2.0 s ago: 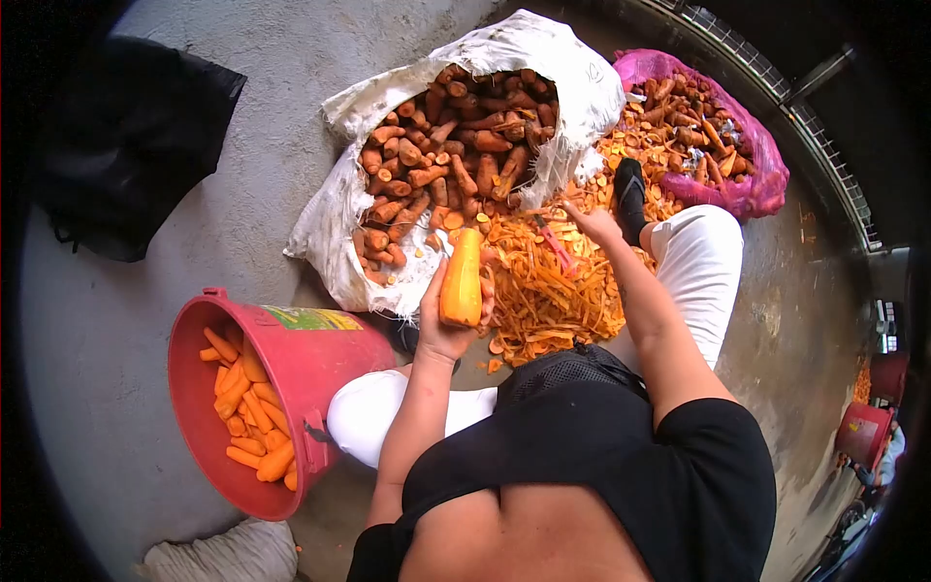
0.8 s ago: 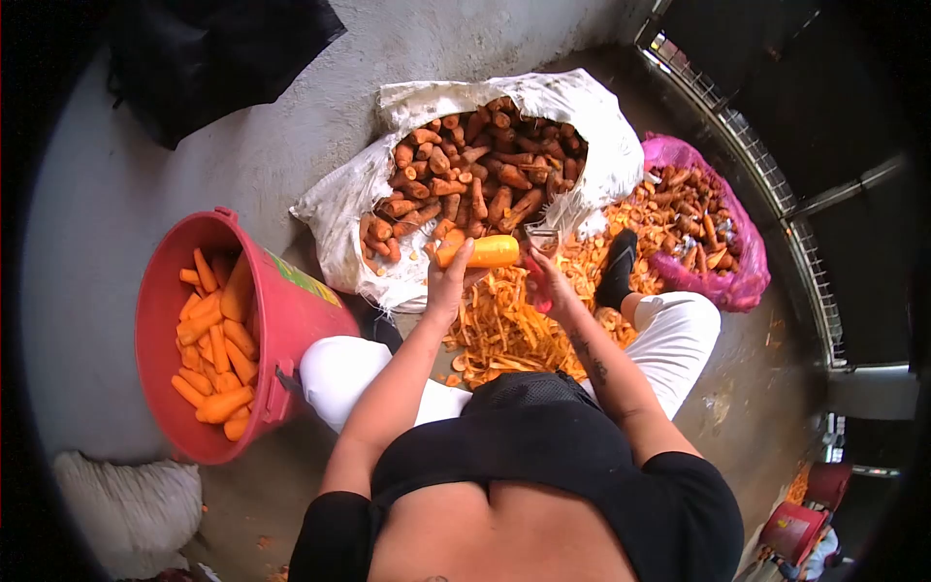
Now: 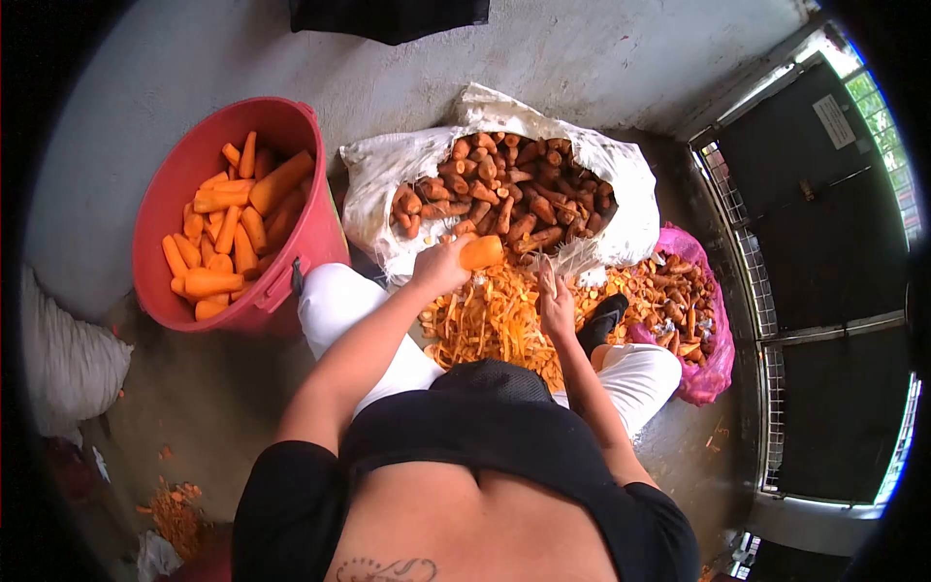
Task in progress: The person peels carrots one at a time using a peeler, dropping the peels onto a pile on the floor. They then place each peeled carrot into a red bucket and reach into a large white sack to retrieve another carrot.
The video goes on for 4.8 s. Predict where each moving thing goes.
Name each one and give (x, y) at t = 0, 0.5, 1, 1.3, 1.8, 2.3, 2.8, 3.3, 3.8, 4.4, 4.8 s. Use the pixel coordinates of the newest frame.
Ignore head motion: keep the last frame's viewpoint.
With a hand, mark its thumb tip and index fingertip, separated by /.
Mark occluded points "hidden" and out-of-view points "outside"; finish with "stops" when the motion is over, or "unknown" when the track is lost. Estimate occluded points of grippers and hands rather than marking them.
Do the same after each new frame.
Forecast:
large peeled carrot: (474, 255) (474, 265) (473, 263) (474, 263) (472, 265) (475, 265) (476, 266) (472, 271) (473, 272) (476, 286) (493, 326)
metal peeler: (545, 272) (517, 290) (512, 288) (514, 289) (511, 288) (512, 290) (511, 287) (508, 286) (511, 285) (515, 299) (527, 316)
pink-handled knife: (543, 268) (511, 279) (506, 275) (507, 275) (504, 274) (506, 274) (506, 275) (502, 276) (504, 280) (502, 287) (518, 306)
left hand: (465, 269)/(471, 241) (450, 274)/(464, 255) (449, 274)/(459, 257) (451, 274)/(460, 256) (451, 275)/(460, 257) (454, 275)/(463, 257) (458, 279)/(463, 261) (458, 284)/(460, 266) (465, 292)/(461, 277) (463, 311)/(468, 305) (473, 351)/(481, 347)
right hand: (542, 278)/(539, 277) (512, 299)/(507, 306) (508, 295)/(504, 310) (509, 295)/(505, 310) (506, 295)/(503, 310) (508, 294)/(501, 299) (508, 289)/(504, 308) (505, 285)/(501, 311) (504, 287)/(502, 310) (509, 306)/(507, 321) (527, 323)/(523, 324)

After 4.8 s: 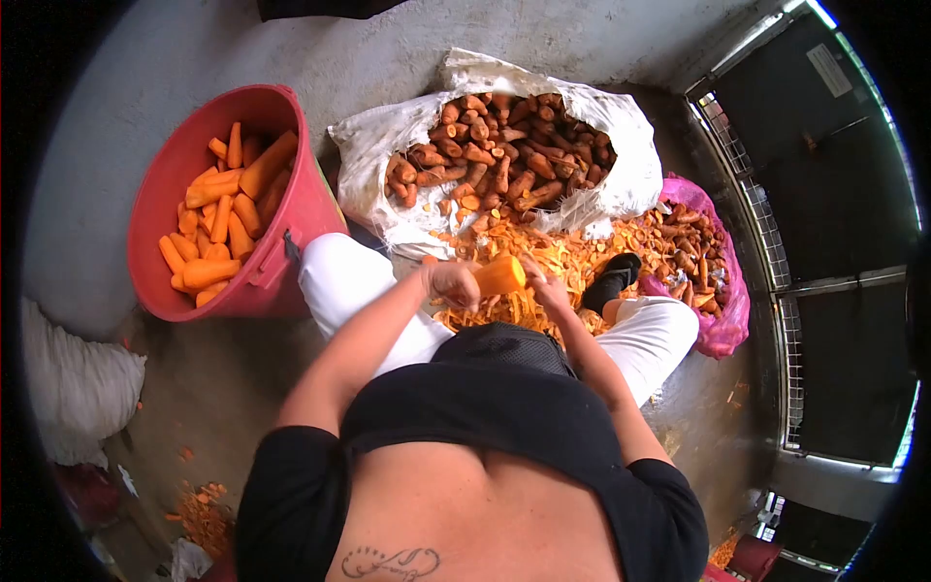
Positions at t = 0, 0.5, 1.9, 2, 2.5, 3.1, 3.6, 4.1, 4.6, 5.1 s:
large peeled carrot: (495, 278) (474, 235) (476, 233) (478, 237) (480, 242) (459, 223) (469, 236) (473, 242) (477, 263) (479, 261)
metal peeler: (532, 271) (543, 257) (536, 246) (539, 242) (513, 244) (534, 247) (528, 222) (495, 256) (489, 248) (499, 259)
pink-handled knife: (521, 259) (541, 279) (532, 265) (531, 259) (504, 265) (528, 263) (530, 271) stops
left hand: (475, 306)/(484, 302) (470, 246)/(462, 214) (483, 248)/(484, 219) (482, 246)/(487, 220) (466, 247)/(474, 210) (446, 205)/(468, 221) (464, 216)/(481, 229) (469, 227)/(484, 241) (484, 238)/(493, 254) (476, 237)/(491, 253)
right hand: (533, 277)/(529, 279) (541, 265)/(534, 286) (533, 254)/(524, 273) (535, 247)/(519, 267) (495, 253)/(491, 256) (526, 257)/(532, 262) (537, 231)/(531, 240) (499, 234)/(509, 247) (511, 227)/(516, 242) (520, 238)/(521, 251)

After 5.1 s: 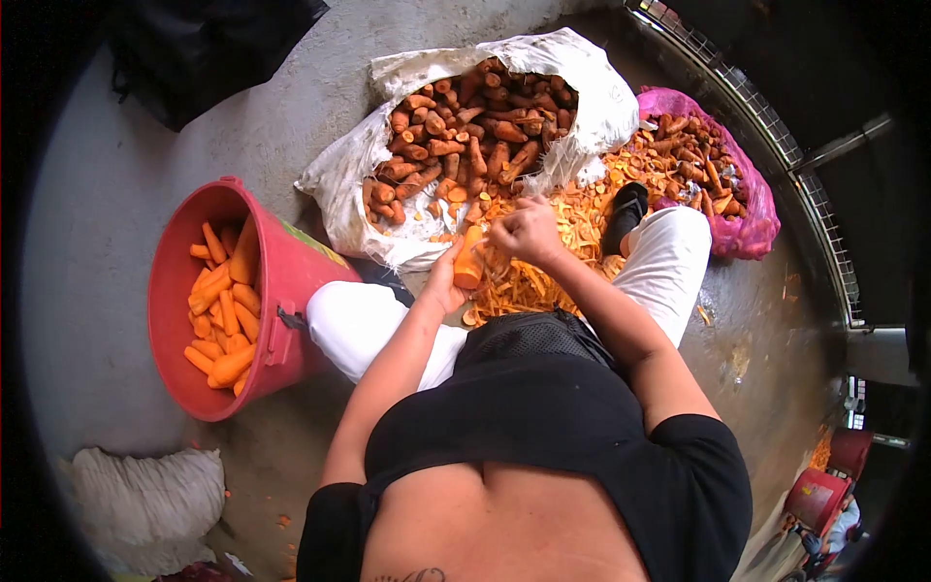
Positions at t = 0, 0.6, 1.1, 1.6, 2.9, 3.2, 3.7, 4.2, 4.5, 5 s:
large peeled carrot: (470, 258) (480, 266) (468, 276) (461, 261) (471, 252) (470, 256) (475, 265) (482, 265) (468, 255) (466, 273)
metal peeler: (486, 250) (526, 189) (473, 266) (457, 236) (527, 195) (484, 252) (543, 199) (509, 209) (538, 186) (473, 254)
right hand: (497, 222)/(506, 233) (539, 167)/(547, 189) (475, 242)/(491, 244) (470, 212)/(487, 217) (539, 186)/(546, 206) (493, 224)/(506, 234) (558, 173)/(569, 194) (521, 182)/(533, 204) (558, 174)/(563, 197) (482, 229)/(499, 233)

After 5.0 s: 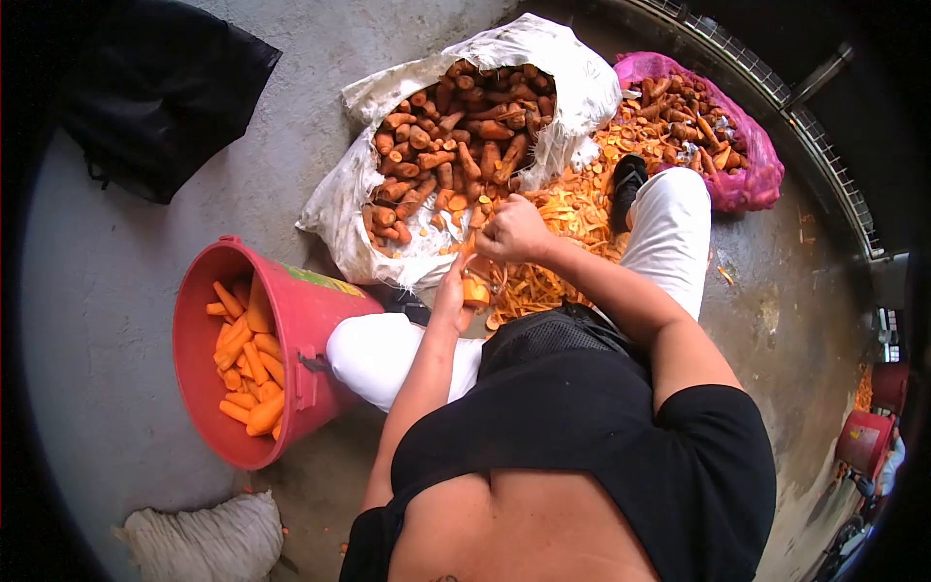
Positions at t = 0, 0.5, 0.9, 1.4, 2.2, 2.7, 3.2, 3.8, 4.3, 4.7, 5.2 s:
large peeled carrot: (474, 285) (470, 270) (469, 281) (470, 270) (458, 265) (468, 267) (470, 271) (185, 330) (261, 331) stops
metal peeler: (477, 266) (507, 210) (476, 267) (504, 219) (548, 196) (479, 249) (576, 200) (561, 252) (555, 249) (514, 223) (416, 201)
left hand: (459, 255)/(480, 251) (452, 250)/(480, 250) (453, 250)/(474, 249) (454, 248)/(483, 250) (443, 244)/(485, 235) (449, 242)/(473, 243) (454, 248)/(485, 252) (177, 293)/(168, 263) (298, 208)/(312, 191) (303, 198)/(313, 192) (308, 200)/(314, 196)
right hand: (481, 240)/(499, 240) (521, 181)/(530, 200) (472, 236)/(489, 239) (513, 195)/(525, 217) (559, 189)/(568, 216) (479, 220)/(497, 231) (580, 182)/(595, 194) (563, 239)/(581, 243) (556, 241)/(575, 243) (508, 230)/(531, 236) (420, 204)/(429, 200)

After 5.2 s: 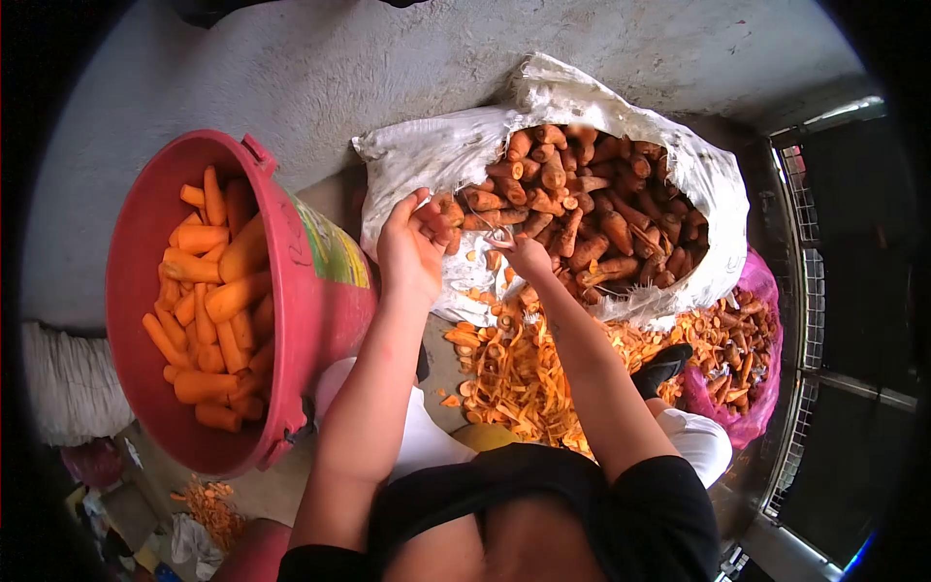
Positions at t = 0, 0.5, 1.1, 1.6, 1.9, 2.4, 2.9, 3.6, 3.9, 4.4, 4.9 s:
metal peeler: (500, 240) (543, 176) (571, 141) (620, 266) (672, 318) (566, 358) (633, 378) (604, 431) (602, 404) (600, 394) (597, 389)
pink-handled knife: (572, 366) (572, 366) (572, 366) (572, 366) (572, 366) (569, 354) (626, 361) (595, 408) (594, 387) hidden hidden
thick unpeeled carrot: hidden hidden (576, 138) (564, 231) (540, 314) (529, 298) (554, 347) (558, 400) (567, 409) (564, 439) (533, 367)
left hand: (412, 196)/(423, 192) (423, 192)/(432, 189) (431, 193)/(446, 192) (532, 211)/(541, 224) (552, 266)/(580, 288) (521, 243)/(579, 279) (565, 375)/(564, 324) (560, 416)/(558, 393) (577, 423)/(576, 401) (586, 460)/(590, 421) (512, 328)/(561, 344)
right hand: (503, 251)/(512, 249) (531, 178)/(545, 185) (562, 140)/(580, 140) (592, 265)/(588, 235) (659, 318)/(653, 300) (567, 371)/(578, 366) (623, 383)/(625, 362) (592, 432)/(595, 413) (594, 407)/(591, 393) (594, 396)/(593, 400) (589, 396)/(599, 393)

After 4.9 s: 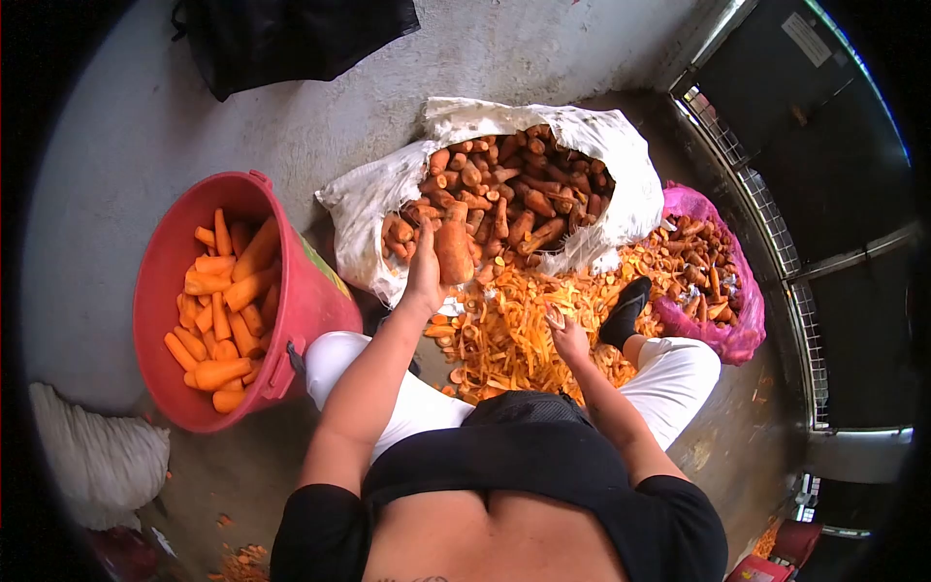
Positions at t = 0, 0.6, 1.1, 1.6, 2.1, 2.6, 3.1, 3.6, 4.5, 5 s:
metal peeler: (556, 316) (555, 274) (526, 315) (494, 337) (493, 338) (530, 295) (498, 337) (514, 307) (493, 328) (524, 308)
thick unpeeled carrot: (452, 247) (480, 262) (486, 309) (478, 323) (486, 327) (504, 341) (484, 329) (493, 340) (483, 334) (486, 328)
left hand: (425, 218)/(468, 230) (463, 236)/(492, 249) (472, 286)/(494, 290) (471, 304)/(491, 306) (479, 304)/(496, 310) (496, 318)/(518, 327) (479, 306)/(495, 304) (488, 313)/(505, 321) (483, 305)/(499, 308) (479, 305)/(498, 312)
right hand: (550, 322)/(560, 322) (570, 278)/(559, 276) (537, 285)/(542, 301) (504, 301)/(520, 317) (508, 302)/(521, 314) (540, 271)/(555, 285) (516, 304)/(525, 318) (527, 273)/(533, 295) (514, 295)/(524, 313) (537, 283)/(539, 302)

